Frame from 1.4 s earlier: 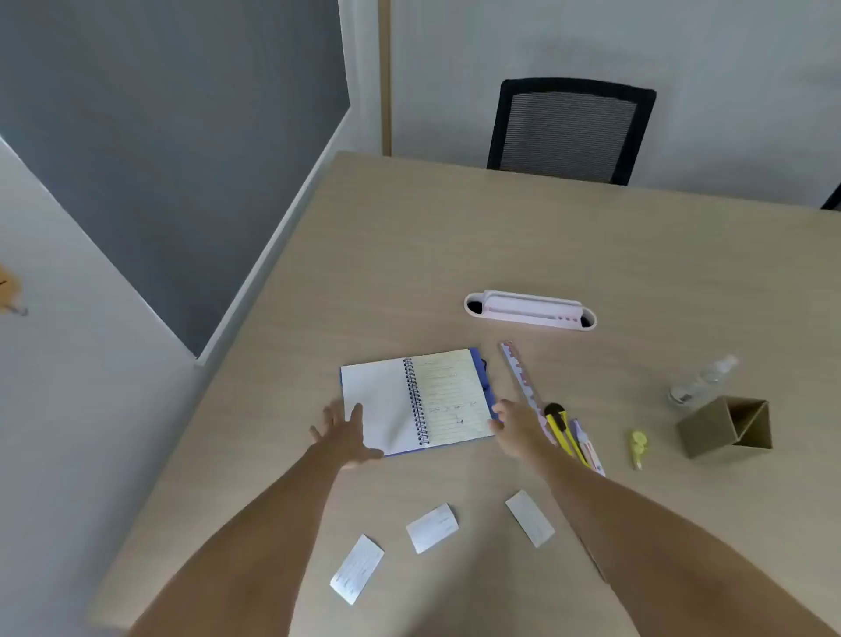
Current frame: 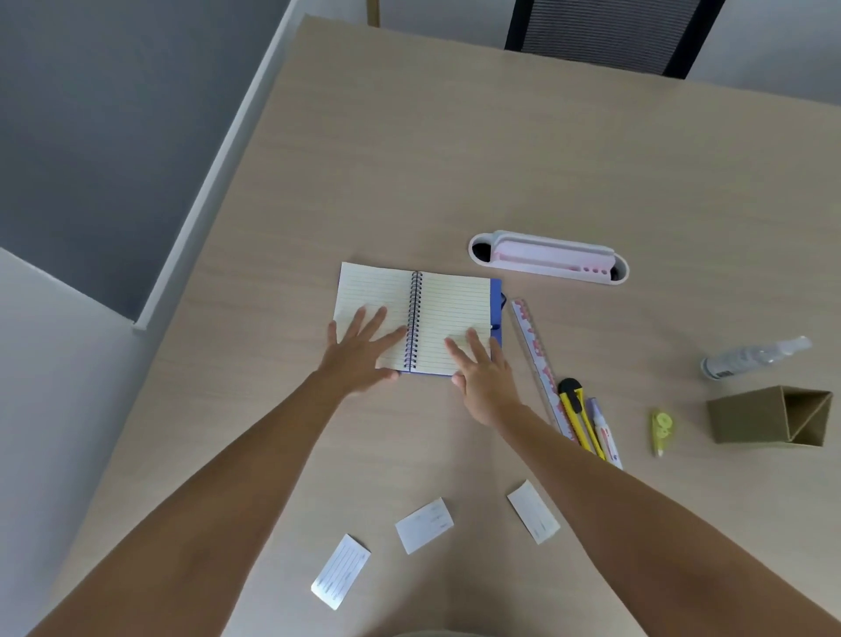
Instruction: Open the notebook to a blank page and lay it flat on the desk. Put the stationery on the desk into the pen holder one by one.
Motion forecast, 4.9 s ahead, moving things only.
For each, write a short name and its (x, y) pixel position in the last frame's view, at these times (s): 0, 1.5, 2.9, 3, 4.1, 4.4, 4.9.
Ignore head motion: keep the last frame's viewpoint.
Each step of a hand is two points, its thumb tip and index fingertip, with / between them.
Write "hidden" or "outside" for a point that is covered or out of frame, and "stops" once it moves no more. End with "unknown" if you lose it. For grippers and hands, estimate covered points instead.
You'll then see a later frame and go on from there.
blue spiral notebook: (417, 322) (414, 303) stops
purple and white correction pen: (603, 432) outside outside stops
yellow and black utility knife: (578, 415) (582, 424) (840, 407) stops
white marker with pink cap: hidden (574, 523) (579, 539) (581, 519) outside outside outside
orange-yellow correction tape: hidden (620, 511) (623, 502) (643, 493) hidden hidden hidden
lime-green correction tape: (660, 429) (660, 429) (660, 429) (660, 429) (660, 429) (673, 433) outside
left hand: (400, 372)/(402, 324) (590, 399)/(572, 392) (591, 502)/(568, 494) (583, 498)/(553, 461) outside outside (731, 349)/(714, 320)
right hand: (458, 371)/(452, 335) outside (634, 513)/(642, 484) (656, 507)/(659, 478) (685, 485)/(673, 460) (656, 472)/(660, 452) outside

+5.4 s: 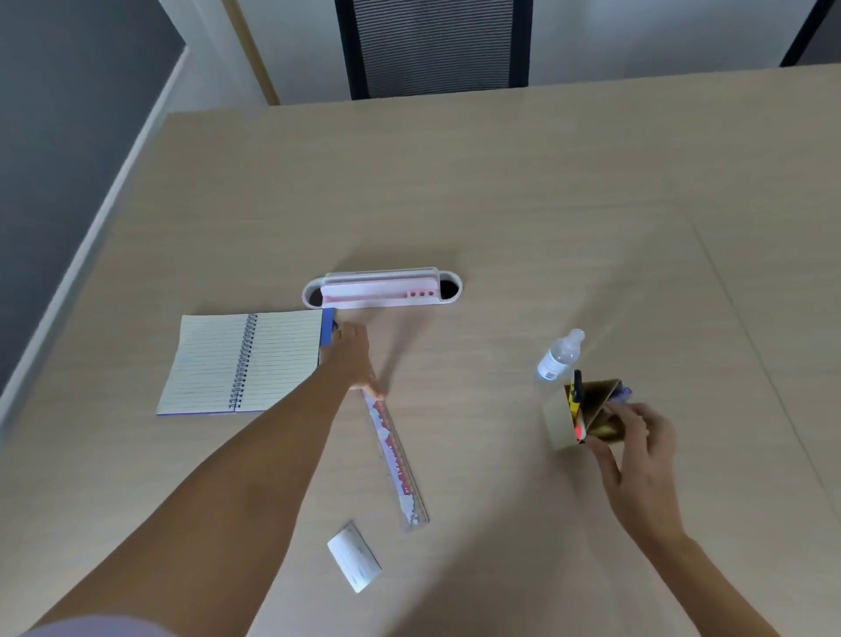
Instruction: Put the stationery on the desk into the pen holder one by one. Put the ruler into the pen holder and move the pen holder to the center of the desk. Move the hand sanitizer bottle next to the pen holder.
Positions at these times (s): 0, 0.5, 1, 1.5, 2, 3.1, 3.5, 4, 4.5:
purple and white correction pen: (619, 395) (619, 395) (619, 395) (619, 395) (619, 395) (392, 294) stops
yellow and black utility knife: (574, 395) (574, 395) (574, 395) (574, 395) (574, 395) (359, 278) stops
lime-green correction tape: (603, 428) (603, 428) (603, 428) (603, 428) (603, 428) (376, 312) stops
purple patterned ruler: (390, 447) (363, 457) (474, 415) (763, 264) (595, 299) (409, 224) stops
olive pen holder: (583, 414) (583, 414) (583, 414) (583, 414) (553, 410) (378, 311) stops
clear hand sanitizer bottle: (560, 356) (560, 356) (560, 356) (560, 356) (560, 356) (560, 356) (560, 356) (521, 328) (459, 285)
left hand: (384, 402)/(358, 336) (378, 353)/(368, 337) (470, 173)/(491, 180) (480, 416)/(472, 355) (550, 448)/(523, 392) (375, 336)/(372, 291) (408, 381)/(366, 347) (453, 389)/(381, 336) (463, 407)/(385, 355)
right hand: (594, 434)/(611, 408) (562, 430)/(586, 397) (471, 420)/(445, 382) (685, 294)/(690, 286) (574, 330)/(562, 326) (408, 331)/(399, 322) (519, 432)/(529, 431) (501, 343)/(515, 332) (450, 308)/(460, 299)

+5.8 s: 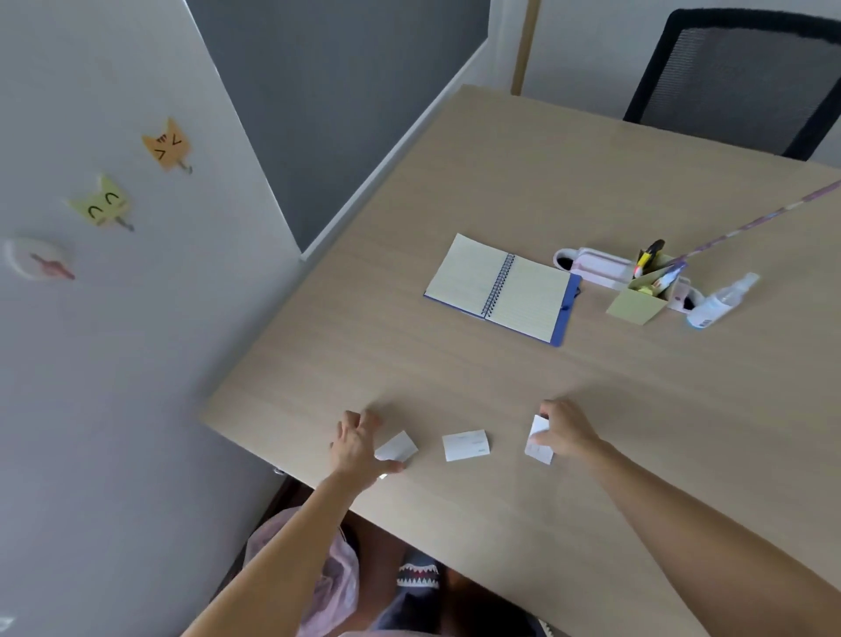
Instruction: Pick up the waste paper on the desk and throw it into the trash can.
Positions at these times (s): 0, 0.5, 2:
white paper slip: (540, 440) (470, 456) hidden
left hand: (405, 468)/(379, 423) (400, 457)/(388, 442) (276, 613)/(273, 622)
right hand: (531, 442)/(547, 429) (458, 454)/(480, 440) (301, 567)/(304, 560)

